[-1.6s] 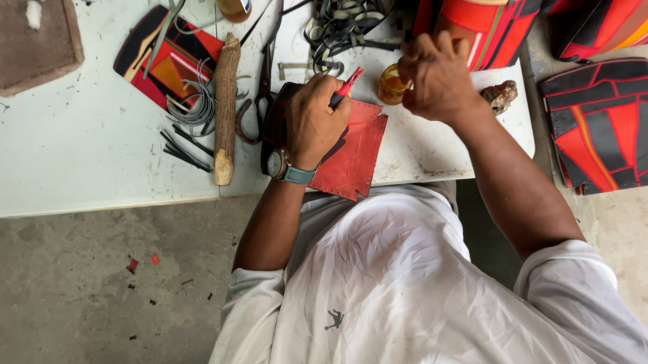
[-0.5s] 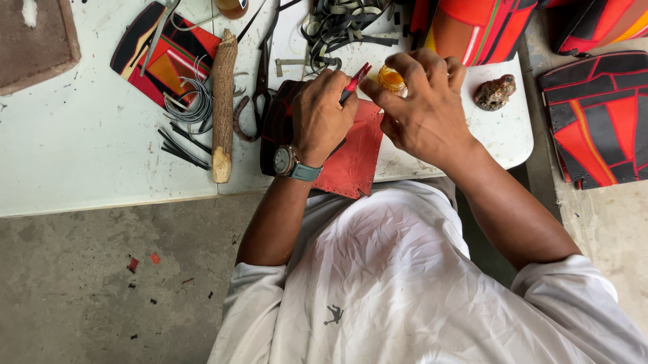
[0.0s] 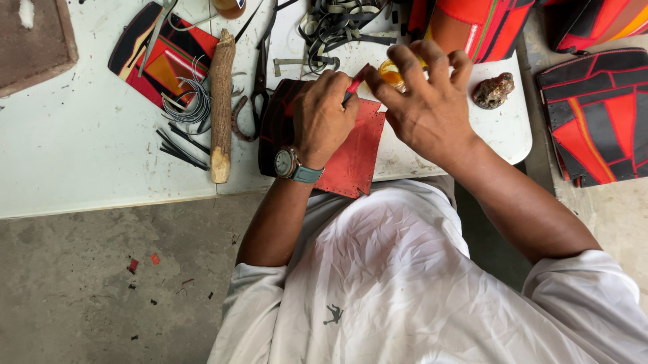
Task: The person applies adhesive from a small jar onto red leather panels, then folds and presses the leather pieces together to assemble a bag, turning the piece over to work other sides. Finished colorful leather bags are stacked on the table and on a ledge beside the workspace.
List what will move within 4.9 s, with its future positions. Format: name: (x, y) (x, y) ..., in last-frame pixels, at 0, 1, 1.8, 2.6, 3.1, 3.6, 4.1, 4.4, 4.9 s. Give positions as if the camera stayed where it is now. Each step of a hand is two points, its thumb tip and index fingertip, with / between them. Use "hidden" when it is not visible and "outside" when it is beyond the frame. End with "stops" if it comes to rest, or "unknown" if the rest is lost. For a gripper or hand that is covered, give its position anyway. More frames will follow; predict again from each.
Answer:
folded red and black leather bag piece: (341, 147) (336, 134) (323, 111) (315, 116) (280, 115) (269, 116) (277, 118) (277, 119) (287, 124)
left hand: (353, 93)/(345, 89) (332, 84)/(315, 86) (335, 138)/(323, 91) (352, 114)/(341, 103) (334, 107)/(322, 102) (329, 108)/(323, 105) (333, 102)/(322, 97) (333, 98)/(324, 97) (338, 103)/(323, 101)
right hand: (391, 101)/(371, 77) (398, 105)/(404, 60) (353, 128)/(375, 53) (390, 102)/(414, 37) (408, 91)/(403, 71) (374, 138)/(376, 81) (361, 127)/(353, 79) (371, 128)/(356, 104) (403, 94)/(397, 77)

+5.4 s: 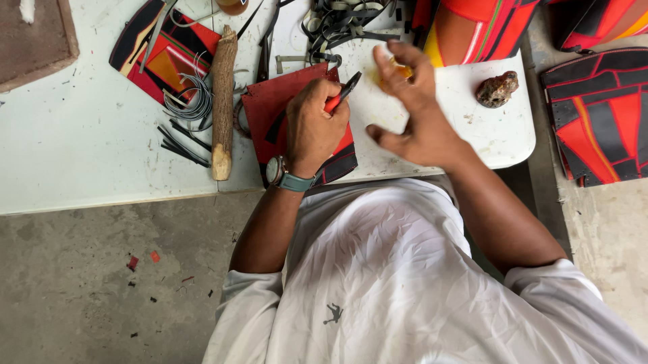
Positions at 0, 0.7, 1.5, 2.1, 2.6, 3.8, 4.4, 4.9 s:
right hand: (375, 132)/(378, 56) (380, 124)/(368, 98) (395, 111)/(373, 85) (396, 113)/(392, 83) (407, 91)/(404, 74) (416, 93)/(413, 64) (420, 76)/(393, 67) (406, 94)/(399, 67)

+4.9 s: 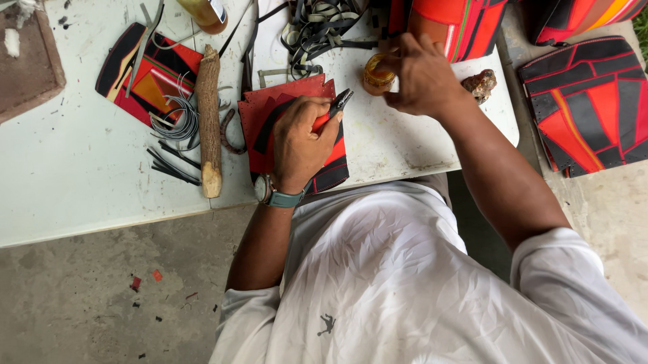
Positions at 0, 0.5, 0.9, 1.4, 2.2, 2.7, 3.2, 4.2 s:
folded red and black leather bag piece: (286, 131) (285, 133) (286, 131) (287, 134) (286, 132) (305, 118) (322, 126) (325, 101)
left hand: (339, 113)/(323, 112) (337, 114)/(321, 112) (339, 114)/(325, 111) (343, 113)/(333, 111) (340, 112)/(326, 110) (255, 113)/(236, 101) (301, 145)/(283, 132) (234, 122)/(170, 96)
right hand: (391, 97)/(382, 71) (382, 109)/(387, 75) (382, 108)/(382, 78) (390, 137)/(374, 99) (382, 125)/(365, 91) (452, 118)/(443, 58) (449, 95)/(440, 52) (370, 72)/outside

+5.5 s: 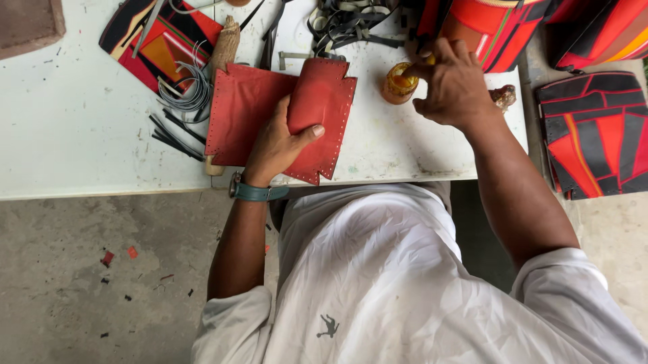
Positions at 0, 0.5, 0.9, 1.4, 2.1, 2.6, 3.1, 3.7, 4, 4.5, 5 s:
folded red and black leather bag piece: (289, 116) (293, 121) (299, 120) (303, 119) (312, 118) (311, 112) (311, 113) (309, 107) (319, 107) (324, 101) (333, 95)
left hand: (321, 130)/(295, 94) (329, 130)/(299, 87) (334, 126)/(322, 82) (339, 129)/(324, 81) (341, 128)/(327, 75) (340, 123)/(326, 68) (338, 128)/(330, 71) (340, 119)/(327, 65) (346, 118)/(334, 62) (350, 114)/(336, 54) (354, 110)/(340, 49)
right hand: (420, 103)/(407, 73) (440, 99)/(410, 75) (423, 125)/(400, 84) (414, 116)/(376, 73) (413, 118)/(380, 91) (410, 122)/(369, 108) (414, 96)/(412, 78) (404, 109)/(404, 76) (392, 162)/(369, 115) (399, 181)/(369, 141) (407, 150)/(376, 120)

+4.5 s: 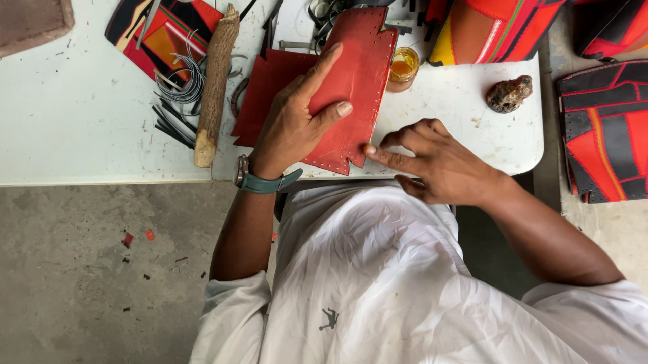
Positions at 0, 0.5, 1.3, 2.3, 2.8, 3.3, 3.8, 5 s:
folded red and black leather bag piece: (324, 93) (333, 88) stops
left hand: (351, 107)/(336, 43) (355, 104)/(340, 38) (356, 94)/(342, 30) (357, 93)/(343, 29) (364, 96)/(346, 28) (356, 88)/(337, 27) (357, 89)/(338, 26) (358, 98)/(340, 32)
right hand: (404, 176)/(371, 135) (413, 144)/(378, 113) (400, 160)/(368, 151) (405, 164)/(370, 151) (409, 84)/(413, 68) (401, 168)/(374, 131) (406, 173)/(370, 161) (423, 115)/(390, 84)

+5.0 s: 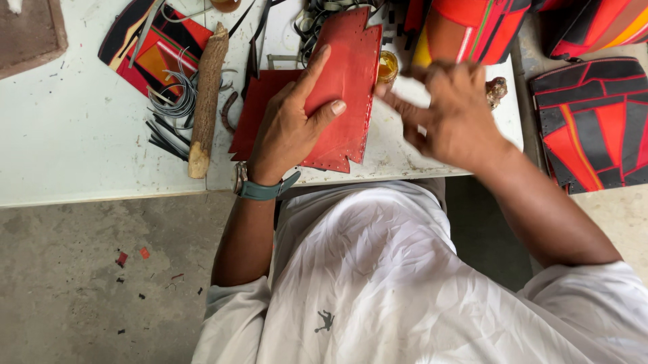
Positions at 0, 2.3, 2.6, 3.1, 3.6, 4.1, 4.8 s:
folded red and black leather bag piece: (319, 96) hidden hidden hidden hidden outside hidden
patchwork leather panel with zipper: (154, 56) (154, 56) (154, 56) (154, 56) (154, 56) (154, 48) outside
right hand: (408, 119)/(374, 90) (465, 149)/(520, 98) (455, 141)/(532, 84) (398, 144)/(410, 47) (379, 160)/(434, 86) (379, 163)/(426, 95) (394, 147)/(444, 78)

